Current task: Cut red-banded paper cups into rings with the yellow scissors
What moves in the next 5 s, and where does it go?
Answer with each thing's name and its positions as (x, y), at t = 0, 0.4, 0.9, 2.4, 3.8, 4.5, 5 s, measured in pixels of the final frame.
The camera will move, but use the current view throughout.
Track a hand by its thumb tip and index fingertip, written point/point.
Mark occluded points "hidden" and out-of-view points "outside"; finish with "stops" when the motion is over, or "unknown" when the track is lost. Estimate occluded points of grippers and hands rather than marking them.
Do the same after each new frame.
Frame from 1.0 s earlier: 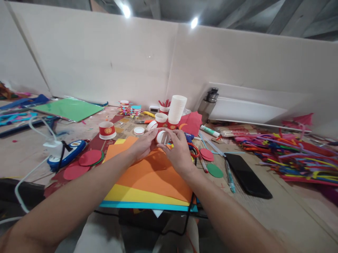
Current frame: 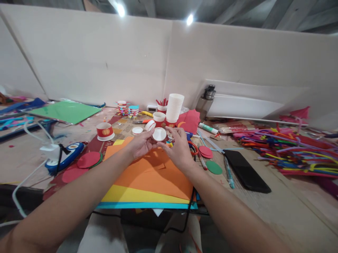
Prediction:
white paper cup base: (160, 134) (161, 135) (161, 135) (161, 133) (149, 153) stops
left hand: (154, 129)/(162, 129) (155, 130)/(163, 131) (155, 129)/(161, 129) (155, 128)/(162, 128) (128, 114)/(130, 115) (130, 114)/(131, 116) (134, 116)/(135, 119)
right hand: (159, 141)/(164, 127) (160, 142)/(163, 129) (160, 140)/(164, 130) (163, 137)/(165, 127) (152, 156)/(151, 149) (156, 137)/(155, 142) (160, 139)/(161, 141)

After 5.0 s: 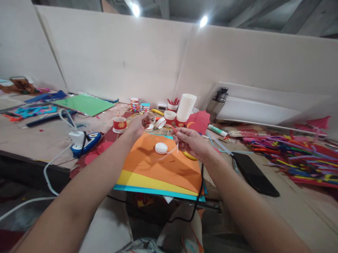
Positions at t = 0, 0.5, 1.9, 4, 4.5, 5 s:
white paper cup base: (161, 148) (161, 148) (172, 138) hidden (170, 144) (170, 144)
orange-lined paper cup base: (146, 121) (150, 124) (155, 139) (158, 141) stops
red-banded paper cup: (119, 125) (119, 125) (119, 125) hidden (154, 119) (148, 116)
yellow-handled scissors: (189, 153) (189, 153) (189, 153) (189, 153) (186, 150) (184, 148)
left hand: (148, 113)/(149, 115) (151, 116)/(152, 117) (159, 131)/(157, 135) unknown
right hand: (175, 134)/(175, 137) (144, 206)/(138, 196) (170, 140)/(171, 131) (161, 144)/(159, 146) (173, 132)/(171, 130) (186, 146)/(188, 141)

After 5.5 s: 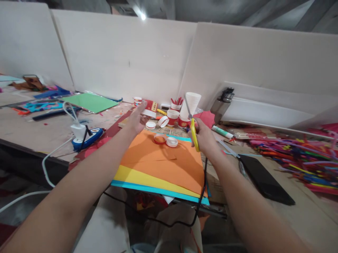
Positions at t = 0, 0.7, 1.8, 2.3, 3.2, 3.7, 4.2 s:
red-banded paper cup: (150, 109) (175, 125) (154, 106) (157, 107) stops
yellow-handled scissors: (193, 128) (200, 123) (185, 138) stops
left hand: (148, 101)/(148, 104) (170, 117)/(168, 122) (159, 108)/(155, 104) (163, 112)/(161, 109) stops
right hand: (187, 130)/(189, 120) (181, 124)/(189, 115) (172, 135)/(174, 138) (170, 136)/(173, 140) (169, 137)/(173, 142) unknown

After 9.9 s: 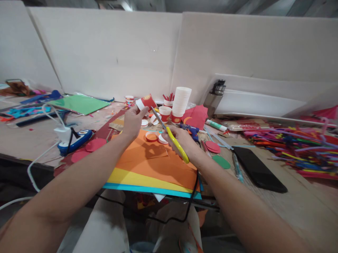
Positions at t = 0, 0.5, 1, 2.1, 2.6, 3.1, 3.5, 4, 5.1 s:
red-banded paper cup: (146, 103) (146, 104) (150, 109) (152, 112) (152, 113) (155, 113) (151, 114) (155, 114) (162, 125)
left hand: (150, 107)/(150, 106) (149, 107)/(149, 106) (154, 110)/(153, 110) (153, 108)/(152, 111) (147, 105)/(147, 110) (153, 106)/(151, 112) (147, 102)/(147, 108) (155, 109)/(156, 114) (167, 129)/(163, 120)

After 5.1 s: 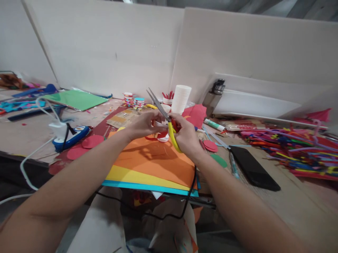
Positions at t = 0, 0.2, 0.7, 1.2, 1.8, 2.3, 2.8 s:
red-banded paper cup: (161, 122) (165, 116) (160, 114) (148, 105) (152, 108) (155, 109) (155, 109)
yellow-handled scissors: (170, 124) (186, 117) (177, 124) (171, 131) (170, 131) stops
left hand: (167, 127)/(162, 117) (160, 108)/(162, 108) (156, 109)/(159, 110) (143, 98)/(145, 102) (150, 102)/(148, 105) (153, 103)/(151, 107) (152, 104)/(149, 112)
right hand: (165, 128)/(166, 115) (173, 121)/(176, 112) (168, 126)/(169, 114) (160, 129)/(165, 137) (158, 130)/(164, 137) unknown

